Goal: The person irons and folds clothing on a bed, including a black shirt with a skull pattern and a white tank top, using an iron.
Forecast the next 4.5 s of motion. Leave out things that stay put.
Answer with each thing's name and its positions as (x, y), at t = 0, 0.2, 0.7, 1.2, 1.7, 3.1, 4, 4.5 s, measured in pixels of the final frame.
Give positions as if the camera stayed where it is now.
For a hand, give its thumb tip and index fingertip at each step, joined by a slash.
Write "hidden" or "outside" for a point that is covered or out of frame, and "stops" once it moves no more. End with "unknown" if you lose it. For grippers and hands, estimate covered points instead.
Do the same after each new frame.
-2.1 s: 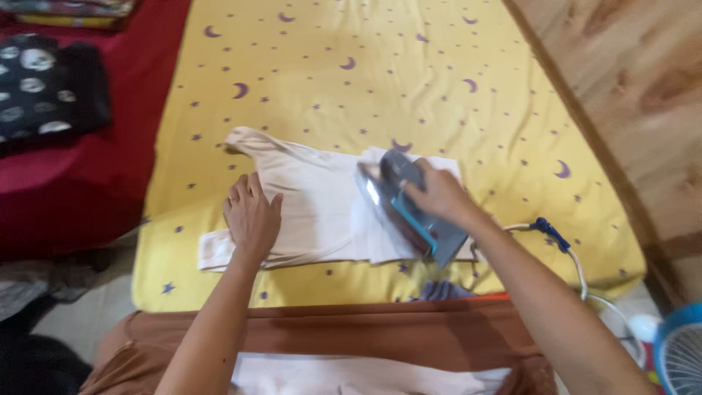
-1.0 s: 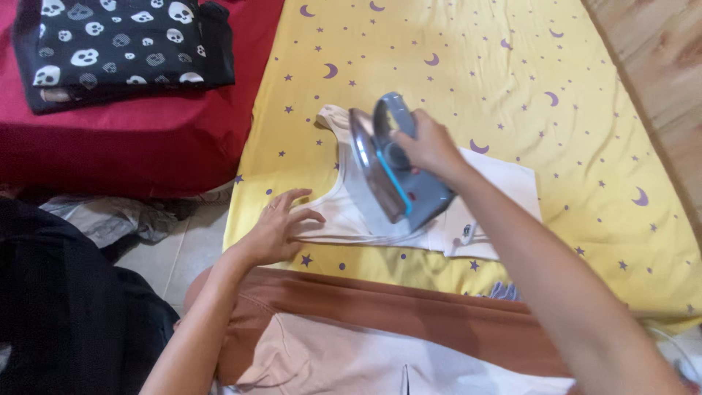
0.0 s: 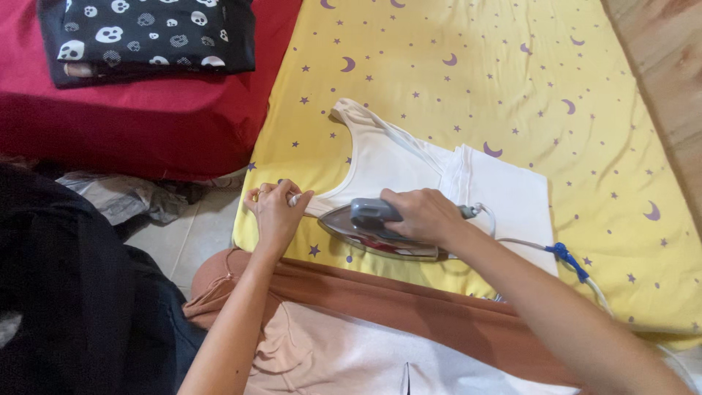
grey and teal clothes iron: (382, 230) (381, 229) (470, 184) (462, 172) (433, 146) (693, 189) (638, 199) (638, 199)
white tank top: (422, 184) (421, 183) (403, 206) (407, 202) (408, 201) (405, 195) (412, 197) (423, 203)
left hand: (311, 195)/(298, 195) (311, 195)/(298, 197) (328, 135)/(320, 126) (328, 115)/(332, 110) (320, 115)/(326, 115) (487, 228)/(491, 208) (455, 177)/(440, 155) (509, 216)/(488, 200)
right hand: (388, 226)/(390, 205) (386, 224)/(388, 204) (464, 165)/(468, 148) (459, 174)/(466, 164) (431, 149)/(437, 137) (695, 191)/outside (600, 205)/(633, 205) (533, 226)/(534, 220)

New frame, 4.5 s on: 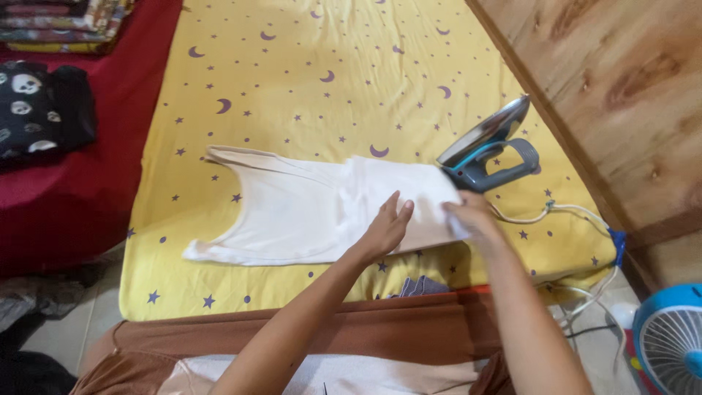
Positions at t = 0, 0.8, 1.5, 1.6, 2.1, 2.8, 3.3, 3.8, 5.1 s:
white tank top: (335, 211) (301, 215) (321, 89) (314, 100) (318, 196) (320, 210) (316, 197) (325, 209) (293, 207)
left hand: (410, 203)/(397, 191) (250, 204)/(260, 194) (245, 107)/(293, 103) (241, 121)/(298, 110) (286, 219)/(266, 206) (280, 225)/(272, 226) (281, 229)/(264, 237) (276, 244)/(268, 251) (277, 202)/(261, 184)
right hand: (443, 204)/(447, 197) (368, 221)/(375, 219) (333, 159)/(330, 140) (334, 173)/(325, 158) (373, 249)/(348, 223) (323, 165)/(306, 157) (400, 216)/(406, 219) (415, 246)/(416, 252) (306, 166)/(310, 144)

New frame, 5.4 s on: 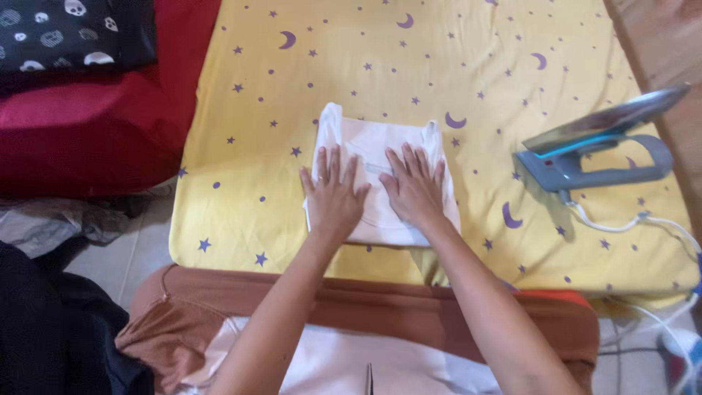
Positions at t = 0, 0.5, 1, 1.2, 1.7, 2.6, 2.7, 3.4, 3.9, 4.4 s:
grey and teal clothes iron: (596, 148) (596, 148) (596, 148) (619, 143) (435, 234) (391, 180) (390, 166) (466, 222) (476, 132) (514, 135)
white tank top: (380, 181) (406, 198) (419, 210) stops
left hand: (368, 185)/(350, 156) (329, 218)/(307, 206) (320, 189)/(301, 180) (317, 187)/(303, 182) (256, 176)/(281, 182) (314, 192)/(306, 205) (333, 210)/(319, 218) (360, 186)/(337, 162) (362, 190)/(336, 164) (360, 194)/(334, 169)
right hand: (384, 178)/(391, 150) (458, 231)/(458, 232) (584, 187)/(647, 177) (591, 151)/(618, 143) (436, 204)/(432, 181) (400, 155)/(401, 140) (404, 138)/(404, 126) (475, 197)/(476, 186) (477, 112)/(492, 101) (525, 133)/(528, 142)

